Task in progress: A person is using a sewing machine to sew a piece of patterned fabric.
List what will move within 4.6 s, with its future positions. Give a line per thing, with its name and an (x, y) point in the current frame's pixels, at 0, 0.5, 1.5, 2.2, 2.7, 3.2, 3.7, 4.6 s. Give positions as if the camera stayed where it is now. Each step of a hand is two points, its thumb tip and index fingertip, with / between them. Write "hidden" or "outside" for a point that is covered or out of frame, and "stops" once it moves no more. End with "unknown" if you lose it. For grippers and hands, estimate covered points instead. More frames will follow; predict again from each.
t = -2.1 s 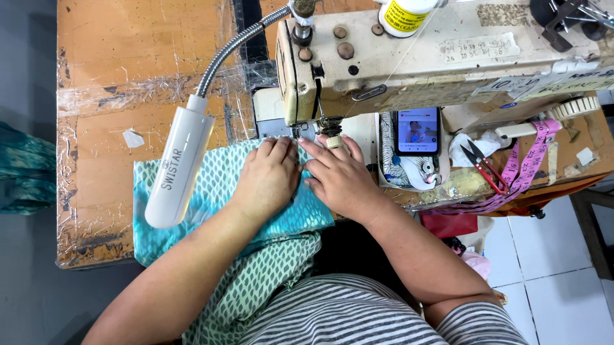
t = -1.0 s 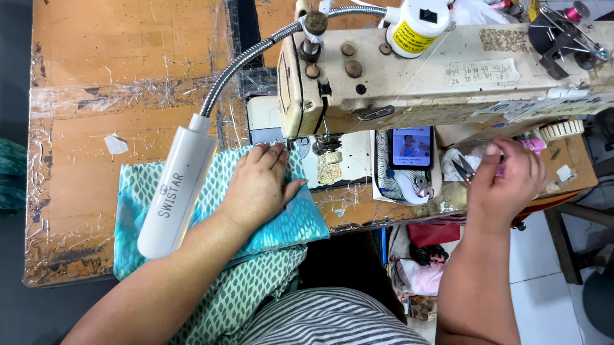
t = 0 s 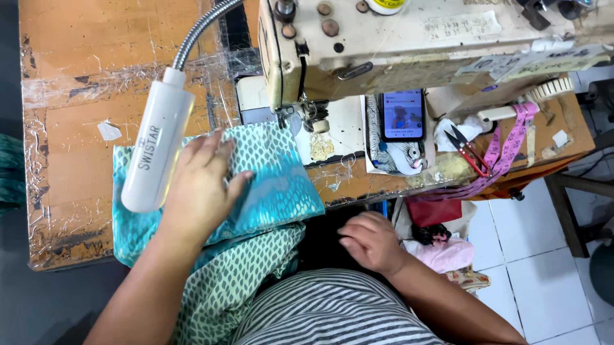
teal and white patterned fabric: (235, 206) (219, 216) (203, 224) (203, 231) (218, 230) (221, 229) (212, 232) (208, 211)
left hand: (251, 174)/(228, 144) (130, 241)/(123, 252) (72, 234)/(71, 247) (81, 225)/(76, 234) (114, 232)/(104, 236) (128, 254)/(98, 270) (87, 220)/(59, 203) (294, 192)/(274, 150)
right hand: (347, 232)/(341, 223) (306, 241)/(296, 230) (298, 254)/(298, 233) (303, 264)/(308, 259) (315, 254)/(317, 250) (309, 249)/(306, 236) (304, 255)/(306, 258) (303, 249)/(310, 244)

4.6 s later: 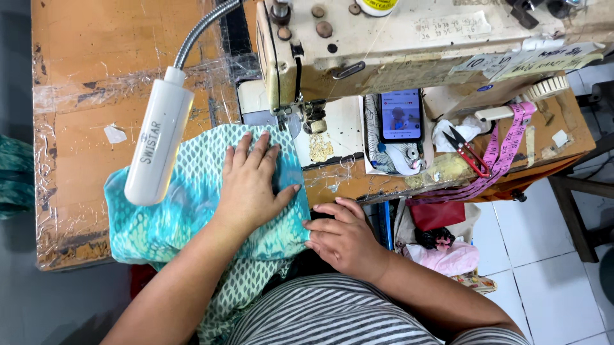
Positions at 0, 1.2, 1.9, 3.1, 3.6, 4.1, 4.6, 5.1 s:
teal and white patterned fabric: (211, 206) (240, 183) (220, 192) (210, 244) (198, 261) (226, 255) (226, 250) (233, 249)
left hand: (294, 188)/(275, 147) (268, 112)/(271, 96) (279, 268)/(282, 242) (238, 262)/(220, 244) (211, 281)/(196, 314) (205, 313)/(206, 307) (239, 300)/(245, 290) (258, 318)/(255, 299)
right hand: (304, 242)/(310, 238) (289, 172)/(295, 174) (298, 235)/(307, 206) (271, 176)/(249, 178) (251, 238)/(241, 227) (268, 298)/(248, 281) (267, 306)/(271, 295) (270, 307)/(276, 301)

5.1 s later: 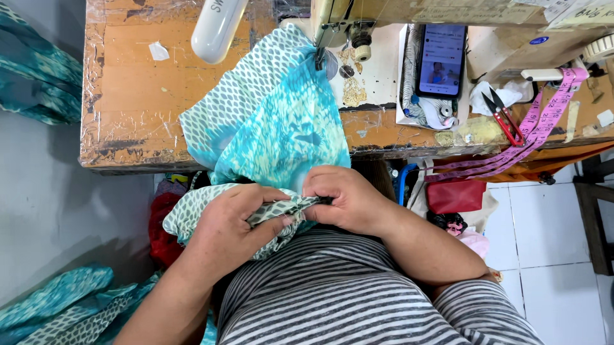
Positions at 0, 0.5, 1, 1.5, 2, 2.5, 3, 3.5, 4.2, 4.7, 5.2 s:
teal and white patterned fabric: (269, 149) (269, 147) (267, 148) (270, 145) (207, 167) (200, 160) (226, 145) (261, 143) (252, 127) (242, 118) (244, 114)
left hand: (284, 216)/(283, 198) (278, 198)/(281, 209) (296, 226)/(293, 203) (267, 233)/(272, 223) (122, 270)/(108, 234) (118, 264)/(117, 224) (216, 278)/(236, 260) (260, 166)/(261, 155) (257, 128)/(258, 119) (249, 93)/(248, 82) (329, 205)/(330, 198)
right hand: (297, 209)/(302, 206) (298, 209)/(297, 207) (299, 213)/(299, 210) (300, 223)/(295, 211) (252, 209)/(250, 199) (267, 127)/(267, 113) (323, 166)/(316, 158) (338, 168)/(332, 163) (334, 119)/(326, 121) (330, 93)/(321, 94) (337, 96)/(326, 94)

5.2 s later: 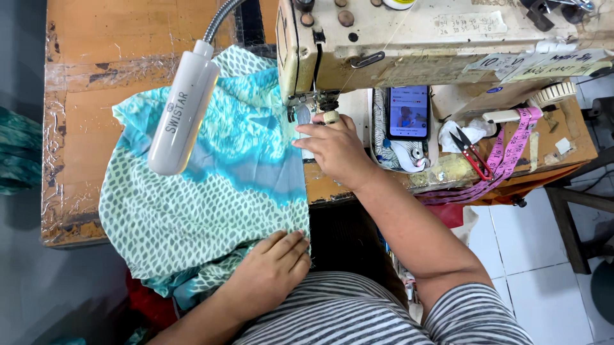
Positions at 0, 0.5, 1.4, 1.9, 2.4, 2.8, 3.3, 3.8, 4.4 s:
teal and white patterned fabric: (211, 177) (214, 171) (210, 165) (211, 158) (210, 161) (210, 159) stops
left hand: (305, 266)/(306, 258) (305, 234)/(306, 227) (299, 173)/(302, 168) (297, 147)/(299, 144) (311, 177)/(295, 153) (308, 165)/(293, 137) (303, 154)/(291, 128) (306, 149)/(293, 123) (310, 144)/(294, 119)
right hand: (307, 147)/(295, 146) (315, 141)/(294, 131) (315, 139)/(298, 132) (315, 135)/(300, 130) (308, 141)/(301, 143) (310, 137)/(298, 132) (314, 135)/(299, 122) (388, 125)/(367, 110) (494, 133)/(493, 106)

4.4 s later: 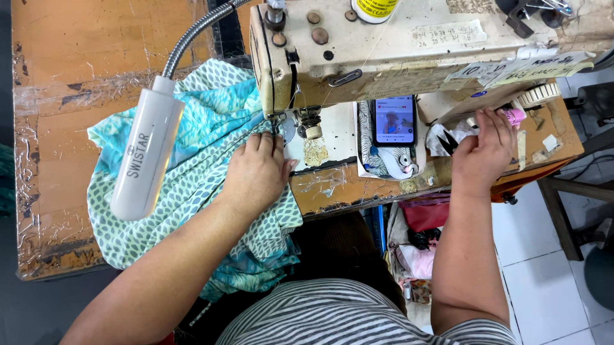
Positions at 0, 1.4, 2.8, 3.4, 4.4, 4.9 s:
teal and white patterned fabric: (192, 177) (192, 179) (191, 188) (194, 206) (184, 213) (183, 203)
left hand: (296, 160)/(278, 135) (294, 159)/(279, 134) (283, 182)/(271, 147) (217, 287)/(171, 266) (87, 173)/outside unknown
right hand: (481, 138)/(479, 111) (479, 139)/(477, 113) (473, 144)/(485, 112) (261, 237)/(275, 212) (317, 203)/(313, 186) (311, 200)/(309, 185)

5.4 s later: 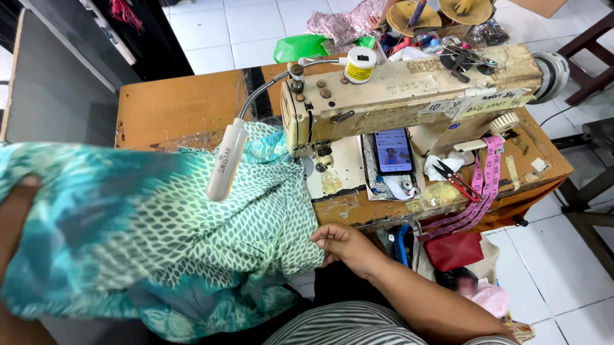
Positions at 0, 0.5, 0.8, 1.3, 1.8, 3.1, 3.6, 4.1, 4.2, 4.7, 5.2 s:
teal and white patterned fabric: (178, 230) (192, 224) (193, 225) (195, 218) (200, 218) (199, 216) (196, 208) (198, 204) (198, 205) (191, 208) (194, 215)
right hand: (318, 241)/(313, 237) (298, 247)/(291, 230) (279, 258)/(276, 255) (312, 214)/(312, 199) (293, 226)/(291, 200) (301, 237)/(300, 233) (497, 125)/(492, 126) unknown

